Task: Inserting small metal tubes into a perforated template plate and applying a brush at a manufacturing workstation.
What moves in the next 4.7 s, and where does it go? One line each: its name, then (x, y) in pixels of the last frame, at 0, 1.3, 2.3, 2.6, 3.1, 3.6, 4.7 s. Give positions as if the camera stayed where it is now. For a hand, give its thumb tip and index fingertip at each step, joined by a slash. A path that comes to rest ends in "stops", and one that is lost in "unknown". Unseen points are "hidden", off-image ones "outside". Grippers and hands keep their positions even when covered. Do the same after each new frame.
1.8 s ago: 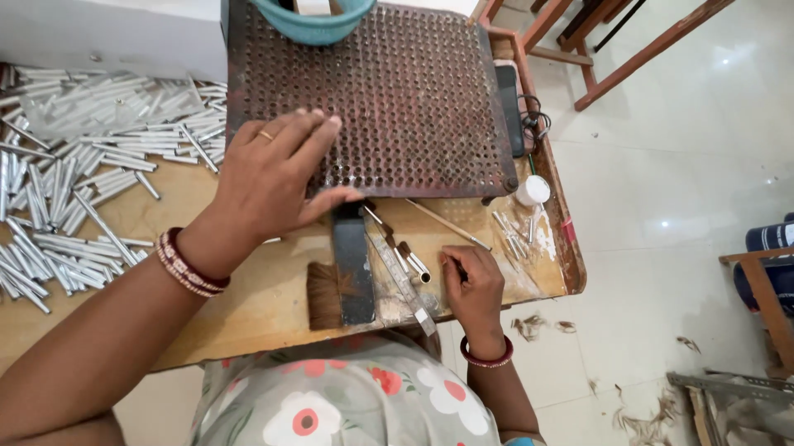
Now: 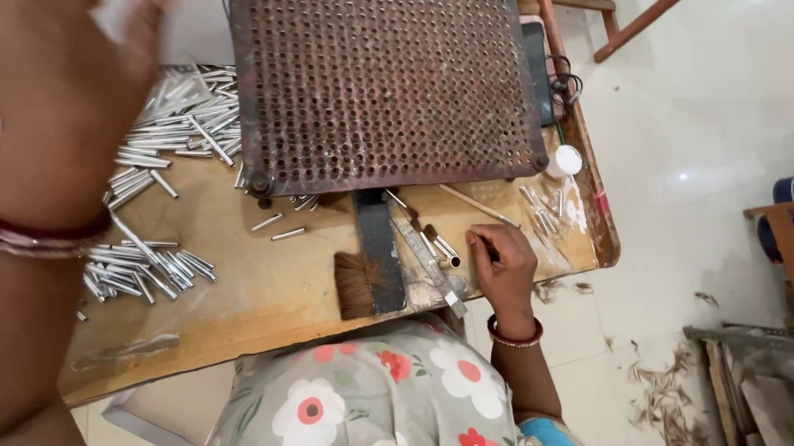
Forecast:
perforated metal plate: (387, 84) (414, 61) (410, 79) (396, 89) (399, 95) (372, 80) (372, 80)
thin wooden stick: (480, 206) (465, 209) (516, 192) stops
metal tube with bristles: hidden (441, 158) (441, 158) (481, 175) (463, 210) (478, 199) hidden
right hand: (474, 234)/(478, 229) (472, 214)/(476, 207) (441, 225)/(435, 215) (494, 213)/(475, 192) (474, 229)/(462, 210) (475, 213)/(468, 183) (477, 128)/(500, 132)

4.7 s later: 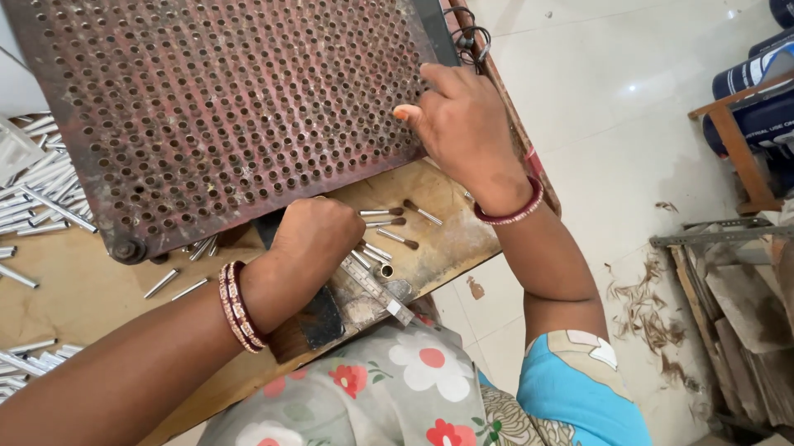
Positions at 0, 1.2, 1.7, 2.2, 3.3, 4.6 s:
metal tube with bristles: hidden (325, 141) (368, 184) (444, 115) hidden hidden
metal tube with bristles: (382, 212) (382, 212) (382, 212) (382, 212) (360, 217) hidden
left hand: (339, 233)/(335, 238) (331, 162)/(313, 157) (372, 193)/(374, 190) (349, 211)/(331, 159) (307, 218)/(296, 185) (293, 212)/(294, 191)
right hand: (403, 112)/(431, 111) (424, 96)/(451, 95) (381, 227)/(391, 185) (464, 123)/(468, 113) (379, 228)/(379, 215) (422, 91)/(445, 91)

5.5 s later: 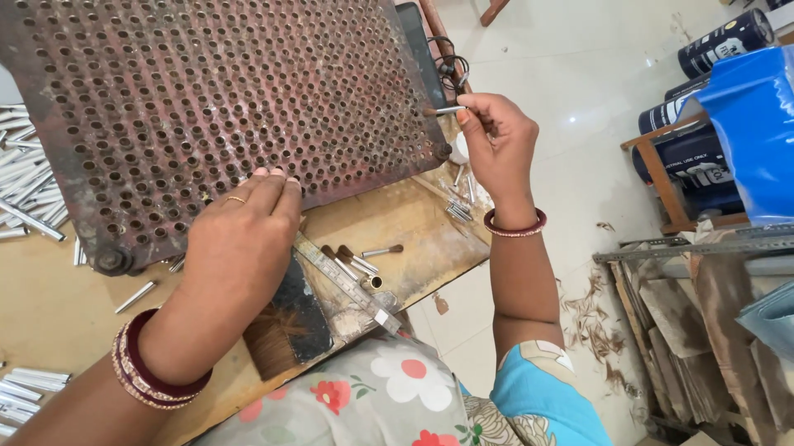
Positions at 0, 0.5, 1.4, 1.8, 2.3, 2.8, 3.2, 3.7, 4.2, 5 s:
metal tube with bristles: (445, 110) (427, 110) hidden hidden hidden hidden hidden hidden hidden hidden
metal tube with bristles: (382, 250) (382, 250) (424, 158) (441, 121) hidden hidden hidden hidden hidden hidden
metal tube with bristles: (341, 264) (341, 264) (341, 264) (341, 264) (341, 264) (341, 264) (369, 224) (379, 217) (377, 237) (377, 237)
metal tube with bristles: (356, 264) (356, 264) (356, 264) (356, 264) (356, 264) (353, 261) (376, 220) (384, 215) (390, 231) (394, 237)
metal tube with bristles: (361, 260) (361, 260) (361, 260) (361, 260) (361, 260) (355, 256) (380, 219) (387, 214) (390, 223) (416, 151)
right hand: (461, 107)/(463, 100) (434, 92)/(449, 103) (416, 204)/(403, 179) (458, 118)/(461, 113) (426, 95)/(445, 103) (368, 255)/(385, 240) (386, 236)/(391, 221) (392, 226)/(398, 216) (401, 232)/(405, 224) (434, 147)/(439, 139)

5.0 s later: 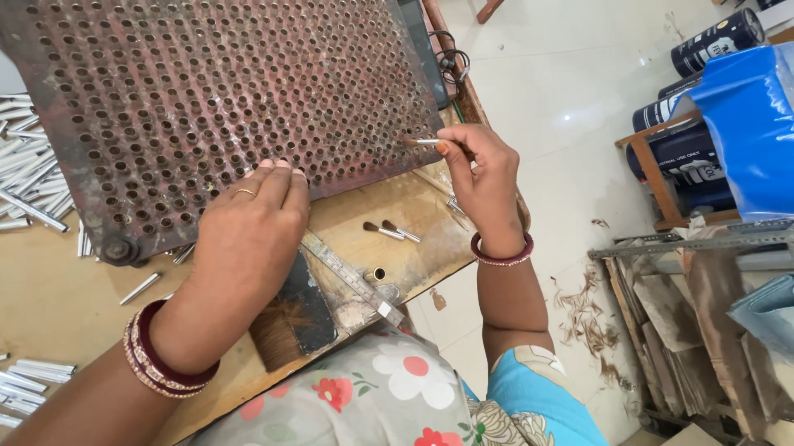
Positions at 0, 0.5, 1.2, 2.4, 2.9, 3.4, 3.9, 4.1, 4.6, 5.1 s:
metal tube with bristles: (383, 230) (383, 230) (383, 230) (383, 230) (383, 230) (431, 178) (429, 131) hidden hidden hidden
metal tube with bristles: (401, 230) (401, 230) (401, 230) (427, 151) hidden hidden hidden hidden hidden hidden
left hand: (286, 212)/(291, 181) (287, 210)/(291, 177) (287, 208)/(291, 178) (287, 210)/(291, 177) (287, 209)/(291, 176) (288, 208)/(292, 177) (286, 211)/(291, 178) (286, 209)/(293, 176) (294, 212)/(281, 204) (287, 280)/(265, 228)
right hand: (441, 139)/(445, 131) (410, 122)/(437, 124) (398, 111)/(425, 129) (440, 145)/(447, 141) (409, 149)/(431, 149) (432, 185)/(436, 185) (433, 125)/(444, 127) (415, 109)/(443, 114) (449, 143)/(450, 133) (451, 187)/(450, 172)

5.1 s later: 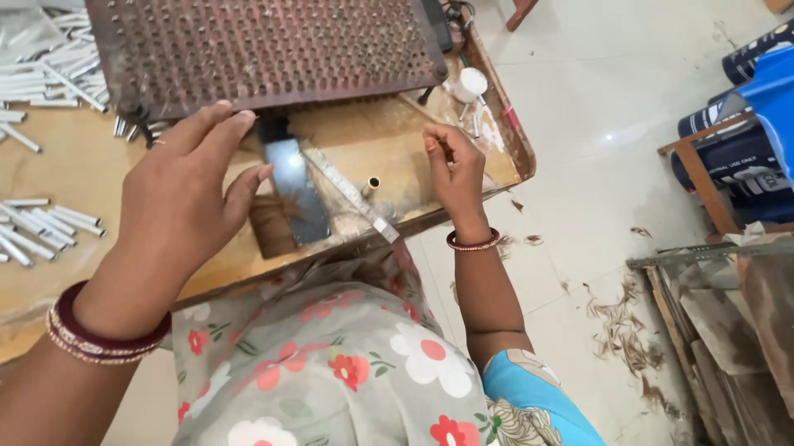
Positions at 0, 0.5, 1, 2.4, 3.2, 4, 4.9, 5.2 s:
left hand: (264, 174)/(245, 119) (195, 243)/(167, 218) (168, 230)/(151, 217) (155, 241)/(150, 231) (145, 243)/(138, 234) (121, 283)/(121, 286) (289, 247)/(252, 176) (290, 234)/(266, 183)
right hand: (430, 136)/(430, 124) (452, 153)/(452, 141) (481, 158)/(481, 150) (507, 125)/(512, 122) (501, 198)/(517, 183) (479, 139)/(472, 137) (293, 215)/(277, 174) (313, 198)/(314, 192)

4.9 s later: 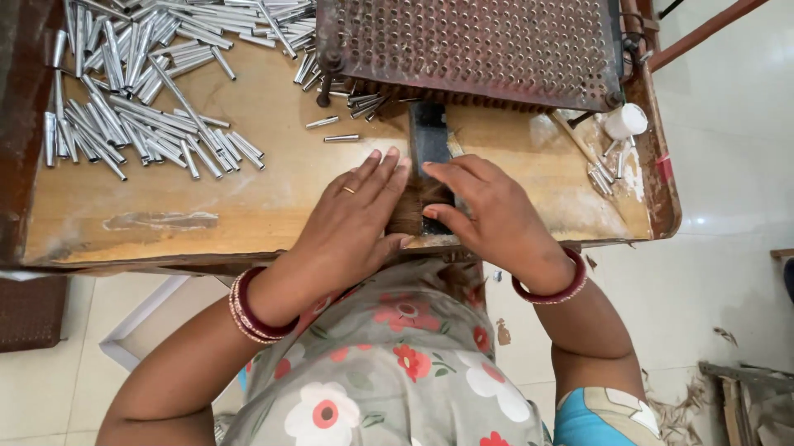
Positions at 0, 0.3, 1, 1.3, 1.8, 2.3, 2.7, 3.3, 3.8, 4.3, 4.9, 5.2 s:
brass tube: (500, 205) (500, 205) (500, 205) (500, 205) (500, 205) (500, 205) (500, 205) hidden hidden (516, 206) (527, 204) (522, 197)
tuft of brown bristles: hidden hidden hidden (406, 230) (391, 219) (442, 240) (472, 261) hidden hidden hidden hidden hidden
left hand: (405, 240)/(400, 161) (408, 228)/(406, 171) (387, 192)/(377, 129) (354, 194)/(321, 144) (389, 229)/(383, 213) (403, 238)/(388, 222) (461, 255)/(448, 263) (499, 222)/(539, 151) (499, 217)/(538, 152) (426, 180)/(412, 186) (388, 181)/(376, 191) (387, 183)/(371, 177)
right hand: (430, 211)/(431, 167) (448, 201)/(451, 196) (476, 228)/(494, 210) (402, 228)/(404, 217) (404, 214)/(413, 216) (451, 240)/(461, 231) (457, 271)/(470, 244) (542, 198)/(537, 198) (520, 219)/(532, 193) (498, 211)/(515, 191) (500, 206)/(520, 197) (498, 206)/(521, 196)

